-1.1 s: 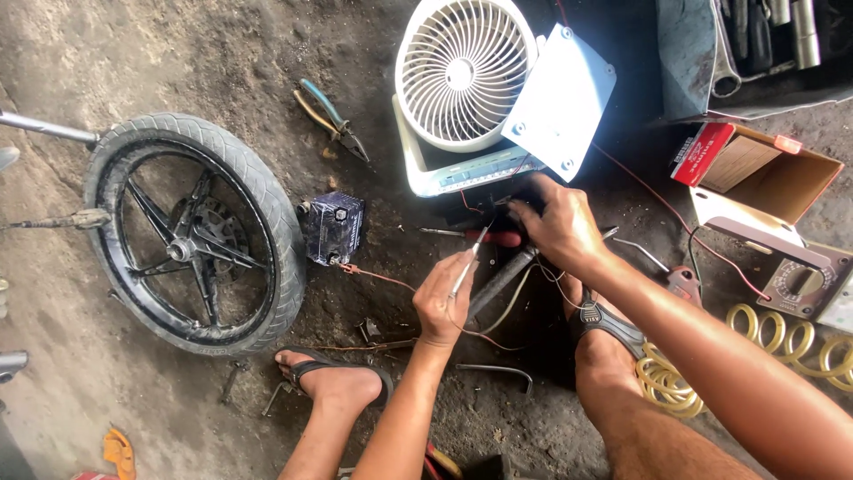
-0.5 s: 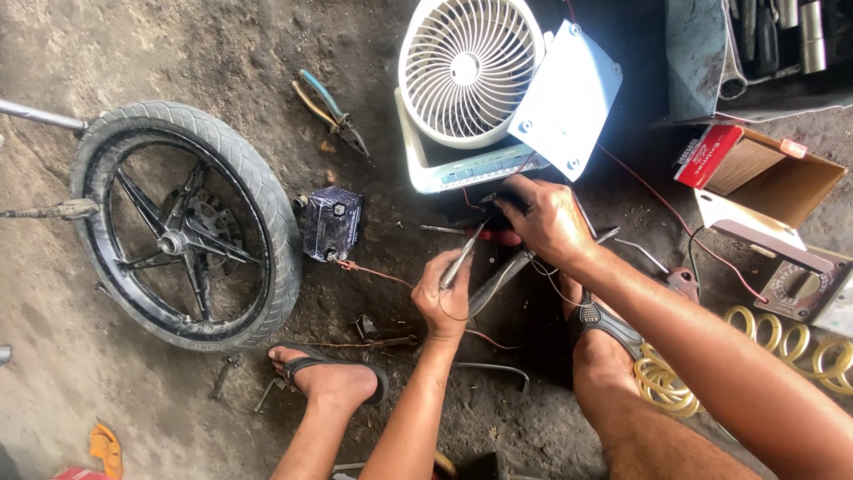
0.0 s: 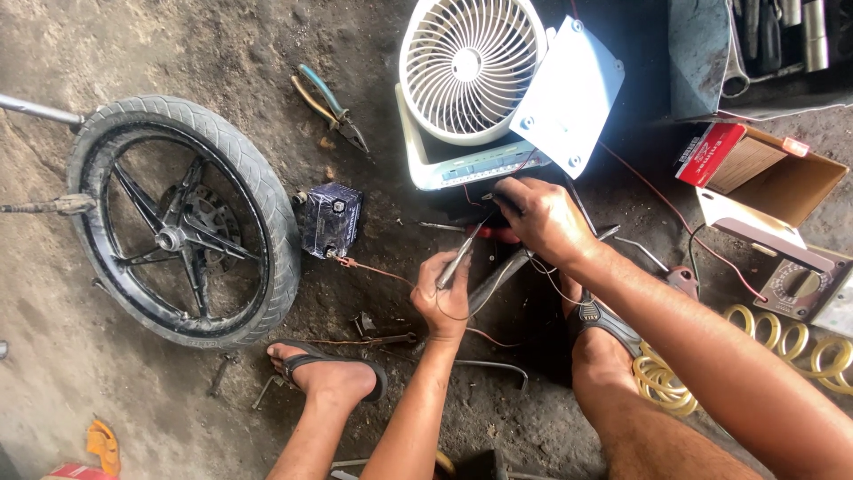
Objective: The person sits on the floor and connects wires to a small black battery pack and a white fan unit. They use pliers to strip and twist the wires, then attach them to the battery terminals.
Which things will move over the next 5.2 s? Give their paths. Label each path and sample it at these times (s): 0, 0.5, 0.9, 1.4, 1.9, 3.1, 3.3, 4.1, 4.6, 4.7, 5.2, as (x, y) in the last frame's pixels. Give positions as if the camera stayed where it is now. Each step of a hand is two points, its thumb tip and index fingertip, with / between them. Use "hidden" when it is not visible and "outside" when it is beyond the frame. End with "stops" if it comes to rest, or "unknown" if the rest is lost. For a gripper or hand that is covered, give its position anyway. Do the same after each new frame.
small black electrical component: (507, 201) (505, 202) (503, 202) (502, 202) (500, 204) (498, 205) (497, 205) (490, 210) stops
left hand: (468, 255)/(456, 256) (466, 256)/(453, 258) (467, 255)/(456, 258) (464, 254)/(452, 255) (463, 254)/(451, 253) (473, 258)/(463, 265) stops
right hand: (500, 207)/(497, 195) (499, 207)/(498, 196) (498, 209)/(498, 197) (499, 208)/(499, 197) (496, 209)/(499, 200) (496, 207)/(500, 203) (495, 209)/(500, 204) (499, 211)/(504, 211) stops

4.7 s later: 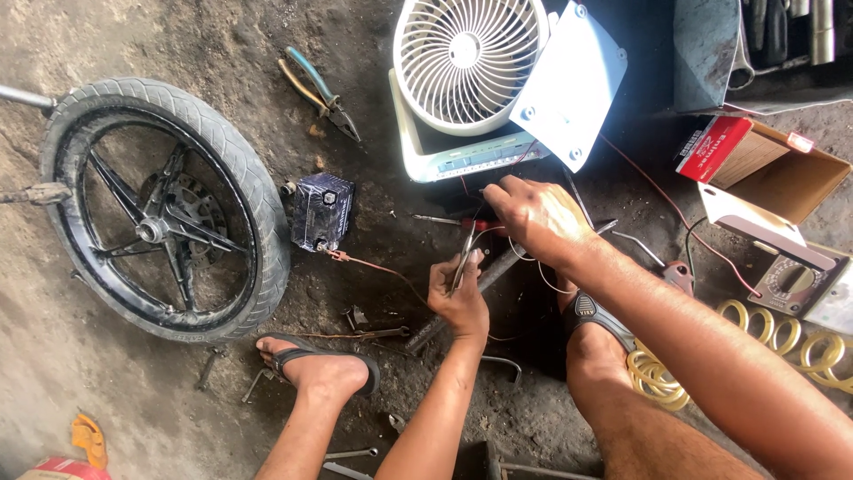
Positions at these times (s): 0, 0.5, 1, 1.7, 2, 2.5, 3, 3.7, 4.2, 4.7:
silver test probe with wire lead: (462, 261) (464, 263) (463, 264) (466, 262) (465, 262) (462, 264) (456, 261) (454, 269) (479, 277) (474, 296)
small black electrical component: (489, 204) (488, 204) (489, 204) (488, 204) (490, 204) (489, 203) (488, 202) (494, 206) (628, 227) (534, 215)
left hand: (474, 255)/(465, 264) (473, 256)/(463, 262) (474, 255)/(464, 261) (477, 254)/(469, 264) (475, 257)/(468, 265) (472, 256)/(463, 262) (467, 255)/(456, 262) (473, 260)/(460, 268) (462, 306)/(474, 293) (460, 237)/(444, 204)
right hand: (496, 208)/(503, 207) (495, 217)/(503, 207) (495, 211)/(504, 205) (500, 221)/(505, 206) (501, 214)/(505, 206) (503, 224)/(504, 205) (493, 202)/(502, 203) (481, 221)/(507, 207) (613, 247)/(612, 233) (536, 237)/(538, 216)

